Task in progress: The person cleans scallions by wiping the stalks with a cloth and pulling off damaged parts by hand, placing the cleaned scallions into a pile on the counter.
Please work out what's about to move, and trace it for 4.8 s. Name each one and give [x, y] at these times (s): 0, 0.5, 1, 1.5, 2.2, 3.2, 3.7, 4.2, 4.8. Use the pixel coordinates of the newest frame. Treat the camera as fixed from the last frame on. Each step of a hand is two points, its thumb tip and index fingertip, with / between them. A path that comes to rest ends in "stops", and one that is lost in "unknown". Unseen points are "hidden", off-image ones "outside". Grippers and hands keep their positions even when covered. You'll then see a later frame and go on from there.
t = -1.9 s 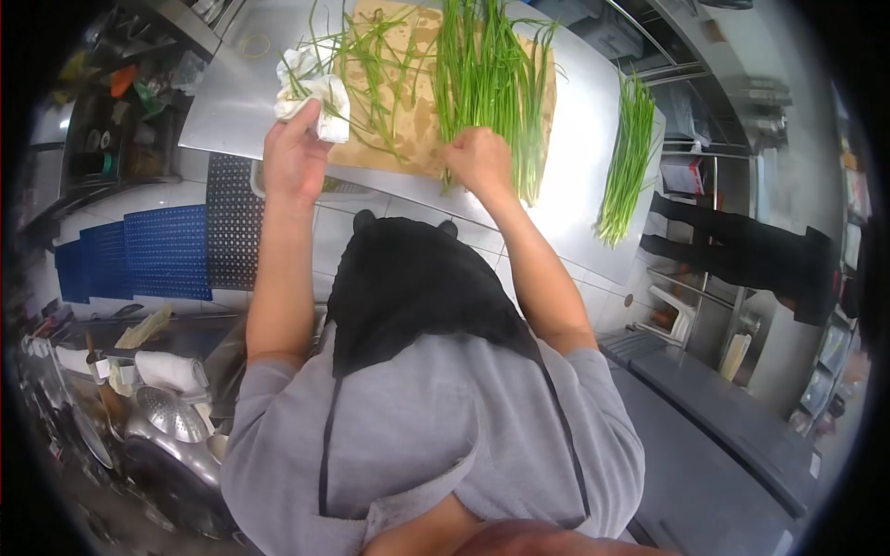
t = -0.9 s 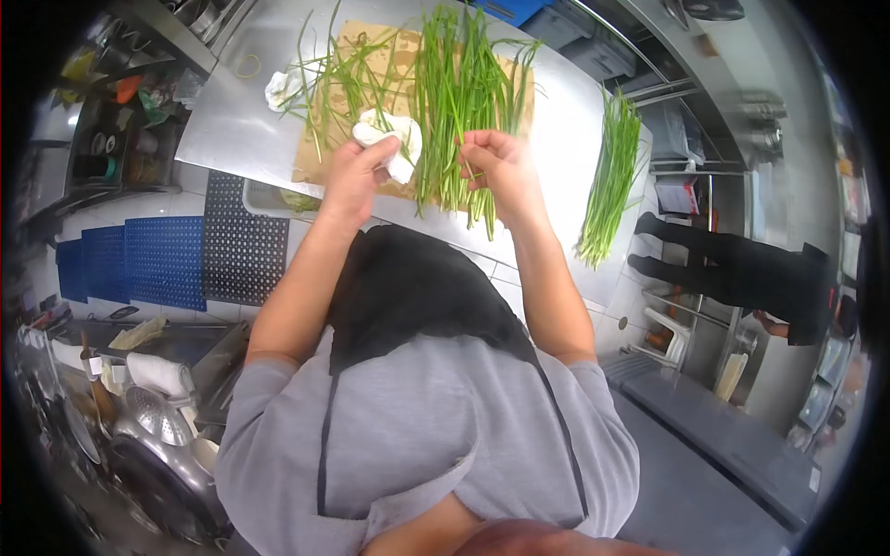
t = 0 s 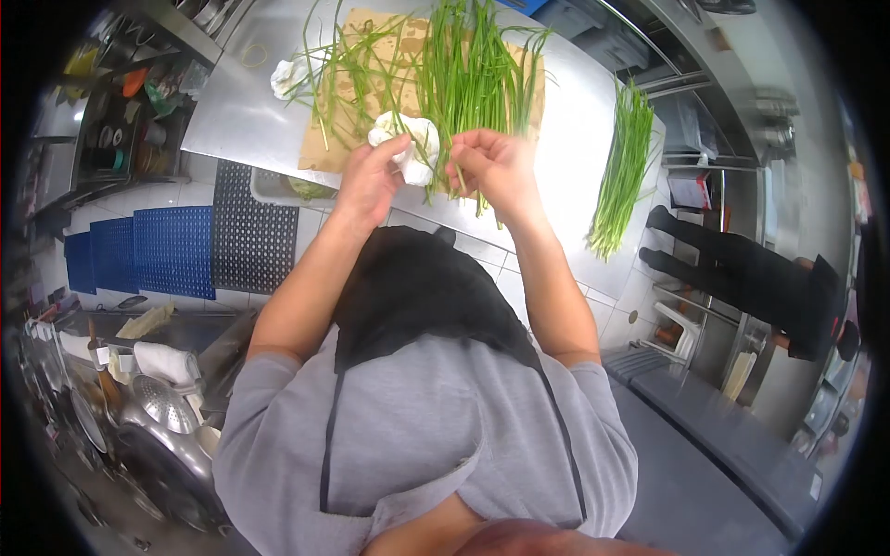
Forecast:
white wiping cloth: [410, 143] [417, 143] [414, 132] [410, 129] [415, 127] [419, 134] [410, 103] [370, 62] [330, 39]
long green scallion: [407, 122] [420, 125] [419, 116] [420, 112] [407, 116] [399, 131] [413, 115] [441, 116] [496, 129]
left hand: [404, 135]/[415, 130] [414, 138]/[423, 131] [433, 134]/[426, 116] [434, 133]/[424, 114] [410, 132]/[418, 129] [435, 143]/[428, 137] [415, 103]/[408, 96] [379, 60]/[368, 56] [337, 35]/[329, 32]
right hand: [456, 147]/[452, 148] [460, 159]/[457, 158] [453, 167]/[452, 169] [464, 164]/[463, 166] [456, 145]/[457, 145] [442, 163]/[443, 165] [483, 182]/[483, 182] [545, 195]/[545, 194] [611, 217]/[610, 216]

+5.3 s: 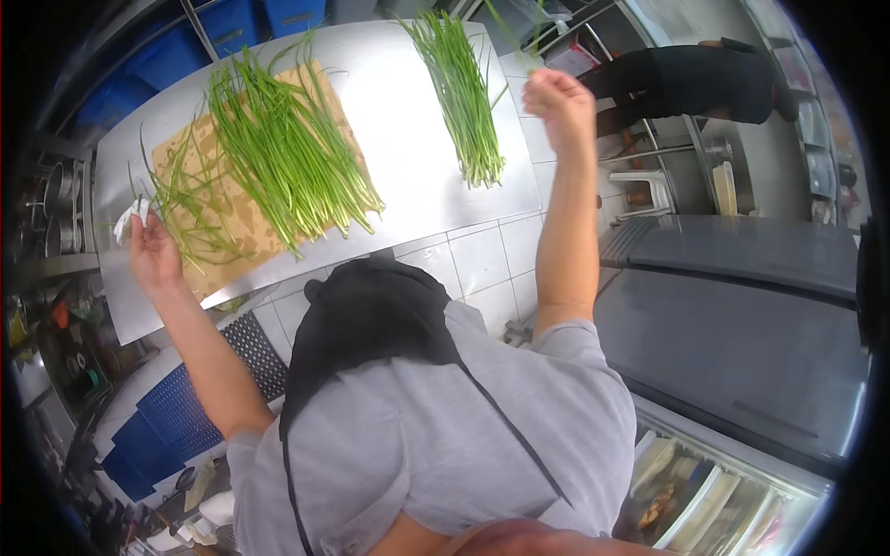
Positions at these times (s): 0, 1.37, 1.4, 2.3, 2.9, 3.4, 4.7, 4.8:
white wiping cloth: [136, 214] [177, 256] [177, 256] [212, 242] [212, 213] [231, 216] [187, 218] [173, 217]
long green scallion: hidden [248, 194] [248, 194] [231, 173] [217, 184] [222, 176] [217, 221] [214, 217]
left hand: [134, 223]/[135, 215] [161, 262]/[165, 247] [162, 262]/[165, 247] [206, 235]/[214, 222] [231, 201]/[223, 196] [226, 207]/[227, 199] [187, 210]/[177, 200] [173, 206]/[166, 197]
right hand: [533, 81]/[532, 76] [280, 230]/[291, 223] [280, 234]/[292, 227] [274, 201]/[276, 196] [260, 210]/[263, 211] [268, 202]/[272, 201] [287, 238]/[288, 236] [302, 233]/[301, 230]

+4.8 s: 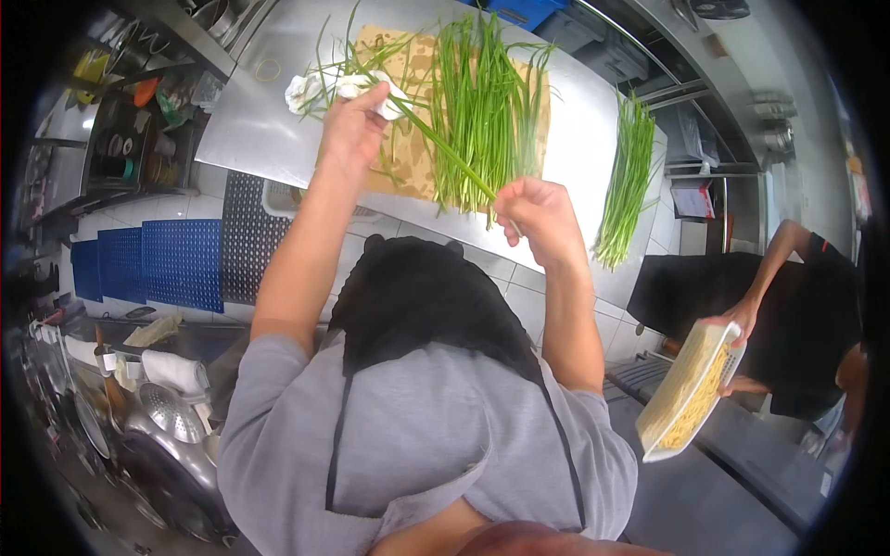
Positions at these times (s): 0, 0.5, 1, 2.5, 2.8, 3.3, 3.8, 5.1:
white wiping cloth: [371, 93] [287, 66] [358, 98] [352, 83] [342, 63] [318, 41] [284, 43] [346, 72]
long green scallion: [420, 126] [524, 105] [482, 66] [346, 86] [360, 81] [406, 89] [711, 123] hidden
left hand: [383, 85]/[377, 72] [296, 60]/[284, 57] [365, 92]/[357, 78] [344, 75]/[350, 72] [330, 53]/[345, 49] [304, 34]/[316, 31] [271, 42]/[281, 38] [321, 64]/[348, 59]
right hand: [502, 206]/[502, 203] [615, 207]/[617, 204] [524, 105]/[512, 97] [382, 127]/[383, 116] [427, 145]/[424, 131] [506, 177]/[503, 164] [713, 179]/[721, 173] [379, 74]/[379, 82]

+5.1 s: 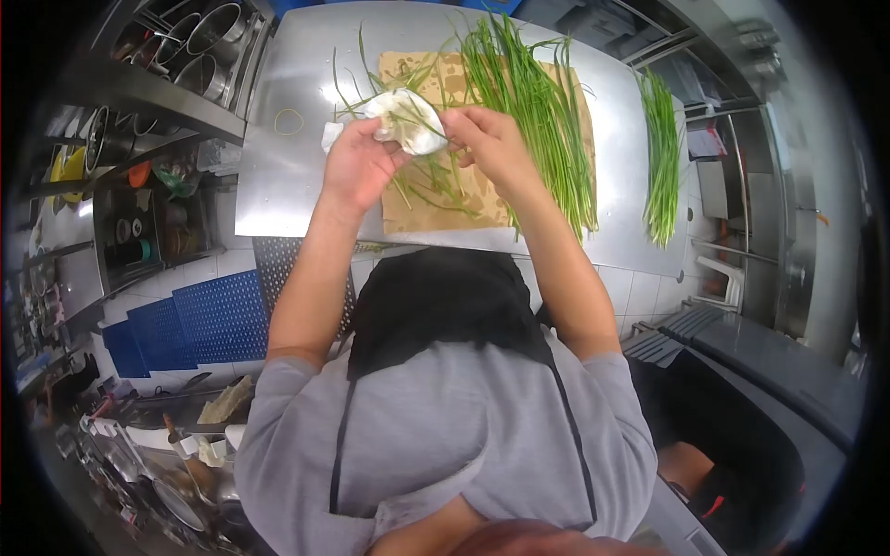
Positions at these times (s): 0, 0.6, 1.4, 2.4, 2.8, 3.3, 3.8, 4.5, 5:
white wiping cloth: [406, 121] [427, 110] [416, 140] [394, 130] [408, 141] [376, 133] [372, 134] [376, 139] [398, 135]
left hand: [377, 117]/[402, 104] [427, 130]/[423, 108] [392, 136]/[408, 107] [325, 130]/[315, 131] [391, 141]/[395, 141] [353, 130]/[361, 122] [351, 134]/[357, 123] [373, 148]/[366, 126] [393, 144]/[386, 123]
right hand: [447, 120]/[442, 125] [554, 149]/[553, 142] [538, 183]/[537, 182] [423, 134]/[420, 125] [421, 145]/[424, 123] [542, 179]/[547, 178] [508, 165]/[516, 161] [525, 177]/[520, 175] [519, 177]/[512, 174]

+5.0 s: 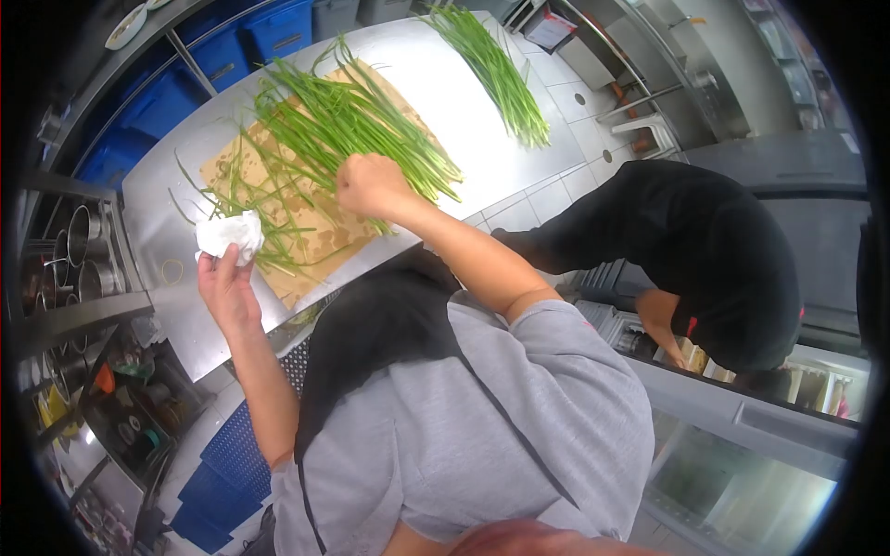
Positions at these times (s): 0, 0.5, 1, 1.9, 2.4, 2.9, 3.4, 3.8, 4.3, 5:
white wiping cloth: [231, 235] [238, 239] [246, 236] [255, 231] [261, 229] [250, 230] [251, 232] [251, 234] [260, 232] [261, 228]
long green scallion: [296, 149] [294, 150] [282, 165] [264, 173] [262, 181] [234, 214] [232, 211] [237, 207] [233, 210] [229, 215]
left hand: [232, 245]/[220, 231] [239, 246]/[225, 232] [250, 241]/[236, 226] [257, 235]/[253, 222] [261, 234]/[259, 220] [262, 229]/[263, 215] [257, 249]/[250, 220] [250, 243]/[251, 219] [272, 236]/[264, 225] [261, 229]/[264, 221]
right hand: [352, 190]/[348, 191] [347, 185]/[341, 186] [337, 181]/[339, 182] [318, 193]/[322, 192] [328, 195]/[328, 194] [285, 219]/[288, 218] [287, 228]/[275, 218] [293, 230]/[287, 214] [288, 248]/[285, 233] [296, 245]/[285, 231]

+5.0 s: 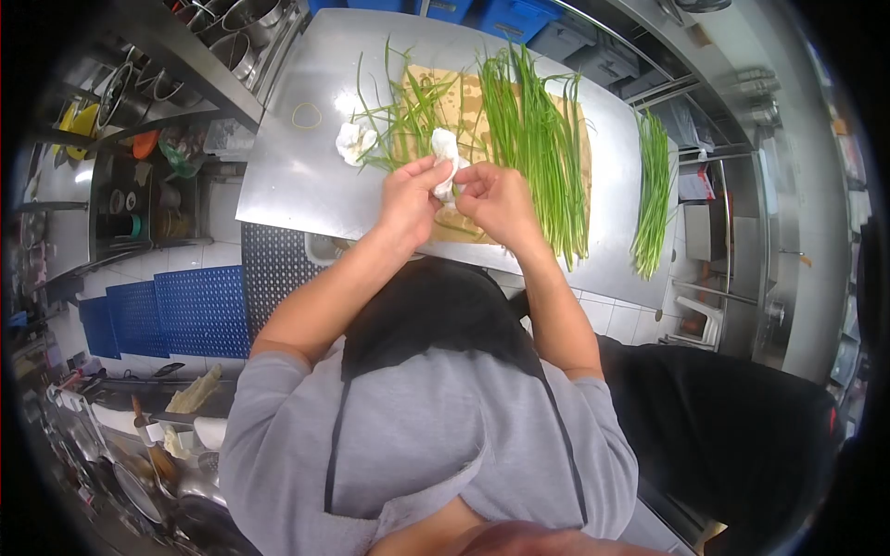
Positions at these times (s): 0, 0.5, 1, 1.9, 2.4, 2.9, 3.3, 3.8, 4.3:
white wiping cloth: [445, 161] [418, 105] [380, 73] [401, 120] [434, 150] [439, 161] [438, 155] [403, 121] [308, 92]
long green scallion: [428, 126] [440, 141] [467, 147] [573, 26] [437, 107] [462, 100] [429, 134] [459, 148] [662, 204]
left hand: [446, 162]/[444, 157] [402, 96]/[405, 93] [368, 64]/[371, 61] [389, 113]/[397, 103] [430, 155]/[427, 144] [427, 162]/[434, 148] [448, 161]/[444, 150] [403, 97]/[412, 96] [308, 80]/[312, 76]
right hand: [464, 200]/[462, 181] [519, 223]/[510, 206] [576, 245]/[568, 234] [586, 61]/[590, 56] [457, 161]/[465, 157] [477, 150]/[478, 147] [462, 178]/[460, 172] [537, 205]/[533, 200] [678, 232]/[677, 225]

